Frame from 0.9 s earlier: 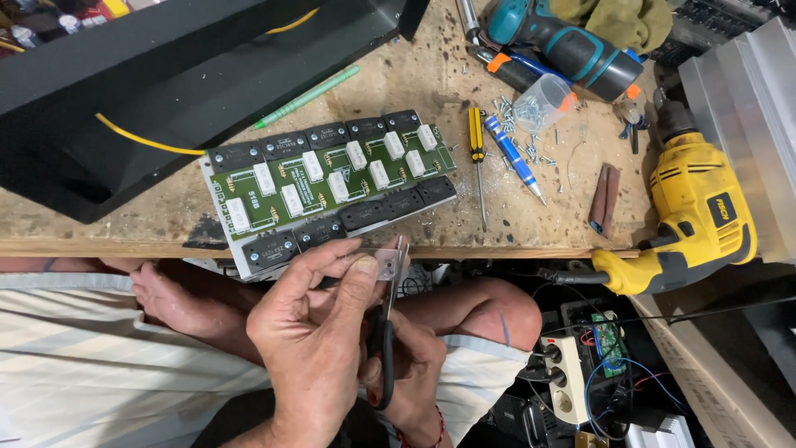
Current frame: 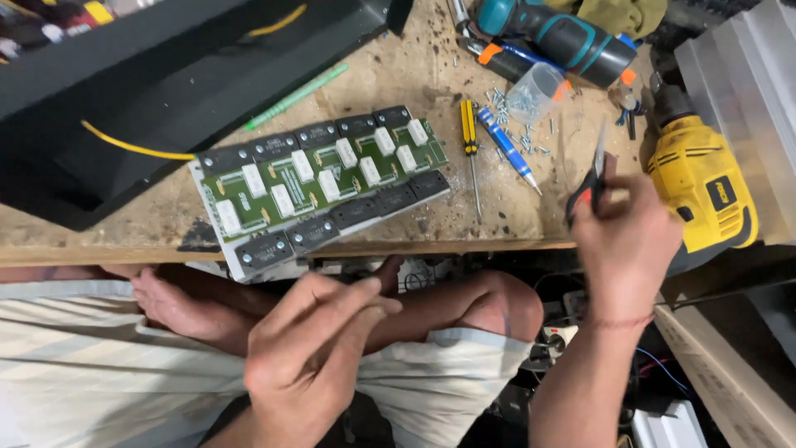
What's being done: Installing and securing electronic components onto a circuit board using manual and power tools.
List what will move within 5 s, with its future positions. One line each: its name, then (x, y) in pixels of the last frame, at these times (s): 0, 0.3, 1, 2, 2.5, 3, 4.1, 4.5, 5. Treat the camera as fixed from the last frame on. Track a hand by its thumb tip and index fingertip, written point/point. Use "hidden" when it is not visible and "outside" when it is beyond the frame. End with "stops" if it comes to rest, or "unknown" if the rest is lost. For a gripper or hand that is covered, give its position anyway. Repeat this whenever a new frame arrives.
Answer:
scissors with red and black handles: (593, 180) (575, 172) (561, 175) stops
small translucent mica insulator sheet: hidden hidden (376, 274) (357, 235) (355, 231) (346, 230) (354, 231) (359, 224) (359, 224)
left hand: (379, 308)/(376, 280) (365, 306)/(369, 285) (366, 302)/(340, 265) (328, 280)/(351, 244) (336, 275)/(351, 234) (318, 282)/(350, 247) (331, 276)/(350, 238) (335, 271)/(348, 231) (337, 282)/(348, 233)
right hand: (583, 197)/(601, 190) (582, 193)/(586, 179) (382, 286)/(379, 260) (372, 232)/(372, 226) (380, 234)/(363, 224) (399, 231)/(362, 225) (374, 237)/(370, 225) (383, 238)/(383, 226) (365, 230)/(357, 212)

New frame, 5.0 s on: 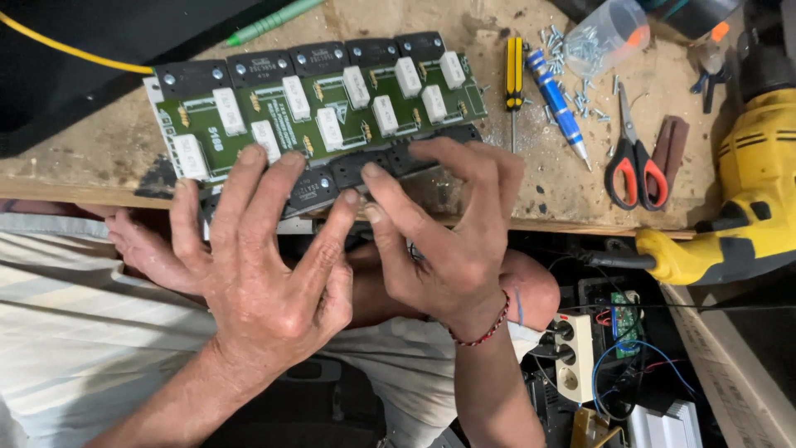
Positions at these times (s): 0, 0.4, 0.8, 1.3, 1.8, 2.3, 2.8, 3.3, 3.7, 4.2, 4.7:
left hand: (338, 261)/(358, 197) (310, 241)/(354, 195) (308, 242)/(354, 194) (309, 244)/(354, 195) (311, 252)/(352, 201) (326, 219)/(322, 160) (331, 211)/(343, 162) (361, 193)/(341, 144) (352, 188)/(337, 140) stops
right hand: (381, 194)/(372, 170) (379, 195)/(368, 177) (375, 196)/(367, 174) (373, 202)/(366, 175) (380, 213)/(390, 165) (427, 195)/(433, 174) (404, 201)/(391, 184) (401, 201)/(391, 181) (400, 202)/(390, 182) (401, 204)/(392, 182) (402, 208)/(397, 182)

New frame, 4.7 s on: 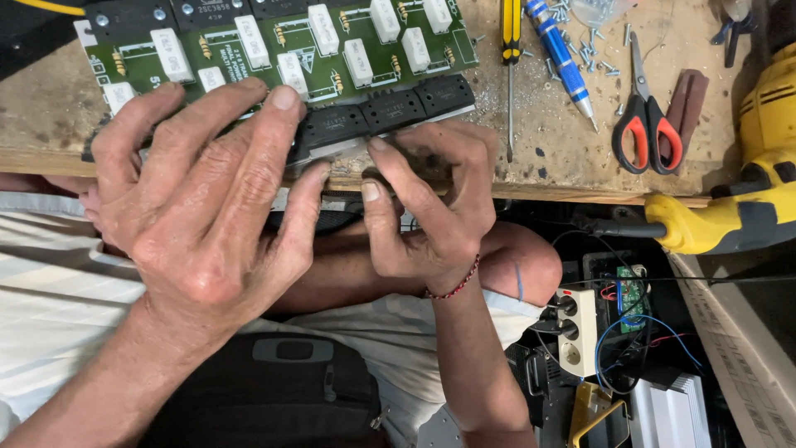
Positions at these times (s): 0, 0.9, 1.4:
left hand: (312, 151)/(291, 92) (323, 159)/(297, 98) (285, 177)/(319, 133)
right hand: (378, 174)/(370, 145) (387, 178)/(390, 142) (362, 152)/(356, 110)

